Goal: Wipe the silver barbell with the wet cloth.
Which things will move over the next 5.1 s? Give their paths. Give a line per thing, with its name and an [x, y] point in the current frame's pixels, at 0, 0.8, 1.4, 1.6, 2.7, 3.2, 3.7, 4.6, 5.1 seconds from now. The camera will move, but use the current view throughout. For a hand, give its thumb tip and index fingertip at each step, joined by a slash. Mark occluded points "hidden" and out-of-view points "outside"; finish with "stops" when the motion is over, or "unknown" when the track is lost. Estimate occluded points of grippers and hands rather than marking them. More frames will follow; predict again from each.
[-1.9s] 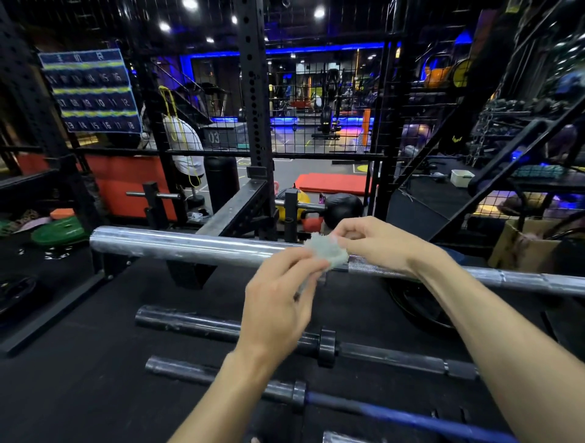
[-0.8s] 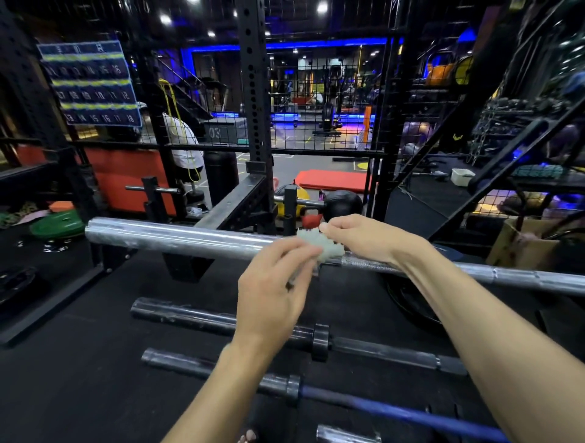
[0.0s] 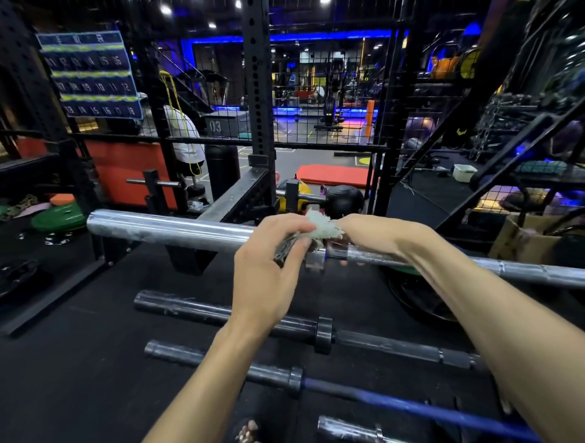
pale green cloth: [316, 228] [326, 252] [325, 256] [330, 228] [312, 229] [335, 253] [323, 265] [351, 230] [332, 219]
silver barbell: [338, 252] [348, 251] [344, 249] [343, 251] [342, 251] [355, 252] [344, 250] [341, 250] [339, 247]
left hand: [303, 238]/[311, 226] [307, 269]/[316, 261] [304, 270]/[313, 262] [313, 237]/[323, 228] [306, 224]/[310, 212] [320, 255]/[325, 249] [308, 265]/[313, 255] [297, 270]/[301, 238] [311, 261]/[302, 228]
right hand: [318, 226]/[316, 248] [315, 219]/[321, 261] [324, 214]/[324, 230] [330, 223]/[339, 235] [326, 217]/[330, 235] [315, 219]/[323, 232] [316, 218]/[329, 231] [359, 232]/[358, 213] [330, 215]/[327, 206]

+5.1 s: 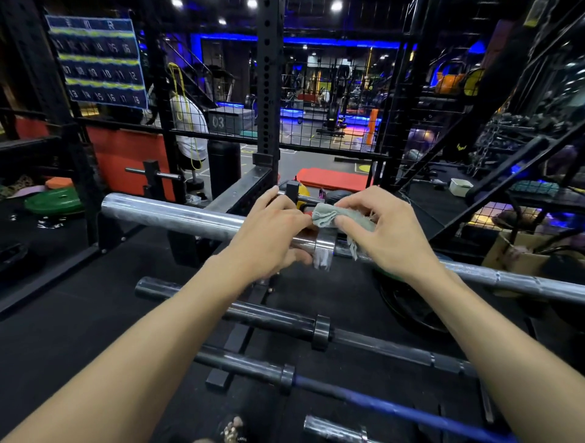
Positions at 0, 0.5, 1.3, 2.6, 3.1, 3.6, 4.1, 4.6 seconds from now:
pale green cloth: [340, 220] [322, 245] [324, 218] [316, 234] [315, 213] [311, 216] [300, 244] [308, 232]
left hand: [315, 260]/[308, 227] [312, 247]/[309, 235] [311, 258]/[294, 231] [310, 245]/[300, 241] [315, 248]/[313, 223] [314, 248]/[310, 228] [297, 241]/[298, 243] [287, 235]/[287, 239]
right hand: [339, 217]/[336, 208] [321, 238]/[318, 234] [329, 220]/[322, 207] [324, 227]/[318, 227] [325, 214]/[321, 207] [325, 218]/[322, 214] [318, 244]/[318, 239] [326, 229]/[324, 226]

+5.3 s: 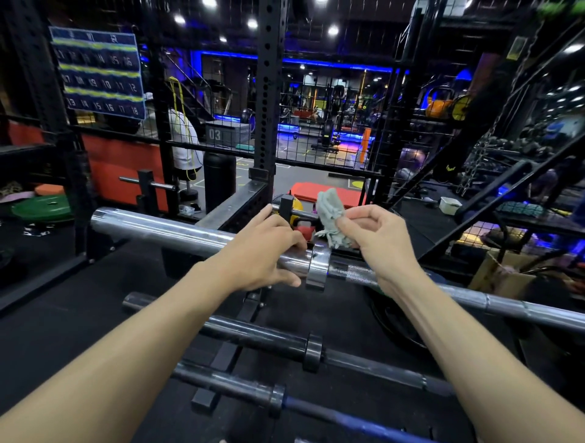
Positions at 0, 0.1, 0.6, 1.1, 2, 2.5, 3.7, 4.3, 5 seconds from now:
pale green cloth: [333, 219] [314, 224] [307, 232] [300, 245] [302, 240] [341, 227] [325, 269] [372, 227] [307, 271]
left hand: [306, 283]/[308, 243] [307, 281]/[307, 241] [308, 274]/[311, 240] [307, 267]/[302, 248] [302, 264]/[291, 258] [308, 267]/[300, 259] [306, 268]/[305, 247] [309, 273]/[307, 239] [293, 267]/[299, 255]
right hand: [339, 219]/[344, 216] [326, 228]/[330, 217] [323, 236]/[319, 232] [321, 244]/[318, 240] [316, 251]/[315, 243] [348, 235]/[351, 229] [337, 291]/[319, 256] [372, 213]/[366, 219] [298, 295]/[314, 287]

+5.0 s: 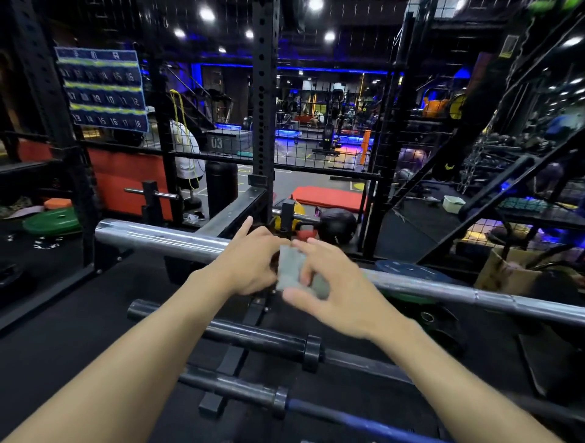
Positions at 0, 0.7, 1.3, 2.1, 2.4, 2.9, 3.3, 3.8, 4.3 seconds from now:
pale green cloth: [298, 272] [289, 262] [299, 243] [300, 243] [303, 239] [318, 247] [302, 243] [321, 249] [303, 250]
silver barbell: [338, 272] [327, 270] [328, 272] [330, 274] [329, 274] [329, 271] [330, 275] [332, 274] [326, 275]
left hand: [287, 269]/[293, 257] [290, 270]/[287, 261] [303, 276]/[300, 241] [295, 292]/[294, 253] [289, 293]/[290, 261] [302, 272]/[301, 244] [299, 276]/[303, 242] [298, 283]/[300, 247] [293, 289]/[289, 255]
right hand: [289, 295]/[306, 287] [303, 272]/[300, 253] [306, 236]/[313, 257] [314, 240]/[313, 257] [307, 236]/[318, 253] [327, 230]/[327, 252] [305, 234]/[309, 253] [312, 238]/[325, 255] [305, 254]/[304, 253]

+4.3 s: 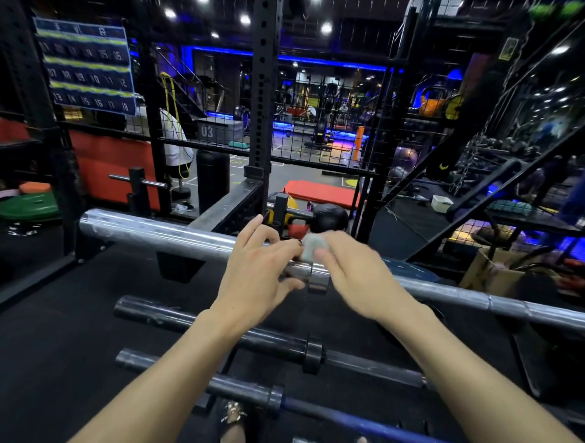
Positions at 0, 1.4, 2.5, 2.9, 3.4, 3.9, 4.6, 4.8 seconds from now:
pale green cloth: [313, 248] [307, 296] [294, 265] [276, 266] [262, 260] [281, 262] [306, 265] [309, 278]
left hand: [300, 288]/[297, 253] [316, 280]/[320, 285] [293, 230]/[292, 223] [274, 245]/[279, 240] [253, 241]/[258, 226] [274, 242]/[278, 228] [300, 241]/[303, 244] [302, 255]/[307, 254]
right hand: [316, 253]/[313, 250] [308, 291]/[293, 255] [333, 235]/[347, 262] [331, 237]/[322, 242] [312, 255]/[316, 251] [314, 234]/[310, 245] [315, 237]/[309, 246] [314, 241]/[305, 247]

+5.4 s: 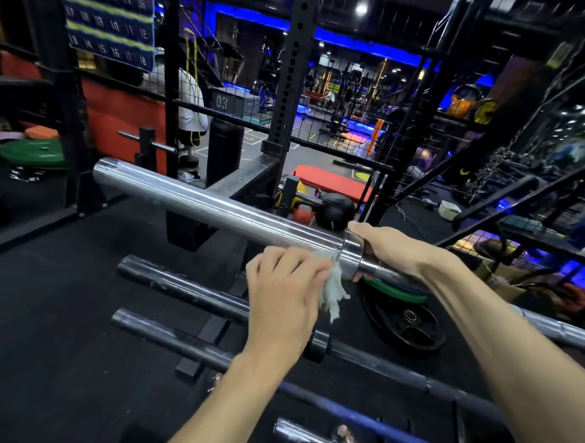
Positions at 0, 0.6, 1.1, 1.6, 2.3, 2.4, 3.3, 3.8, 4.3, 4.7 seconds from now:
pale green cloth: [332, 288] [326, 242] [336, 269] [327, 285] [329, 290] [324, 293] [303, 288] [340, 256] stops
left hand: [323, 267]/[330, 267] [311, 208]/[319, 210] [318, 258]/[330, 253] [314, 275]/[325, 269] [321, 279]/[331, 261] [315, 294]/[325, 268] [292, 281]/[304, 263] [328, 247]/[333, 235] [326, 249]/[335, 232] [327, 246]/[335, 227]
right hand: [345, 223]/[344, 251] [348, 218]/[342, 235] [346, 227]/[338, 238] [344, 219]/[340, 248] [341, 216]/[332, 232] [340, 216]/[332, 249] [344, 218]/[346, 232] [364, 234]/[369, 243] [359, 240]/[364, 242] [358, 228]/[364, 246]

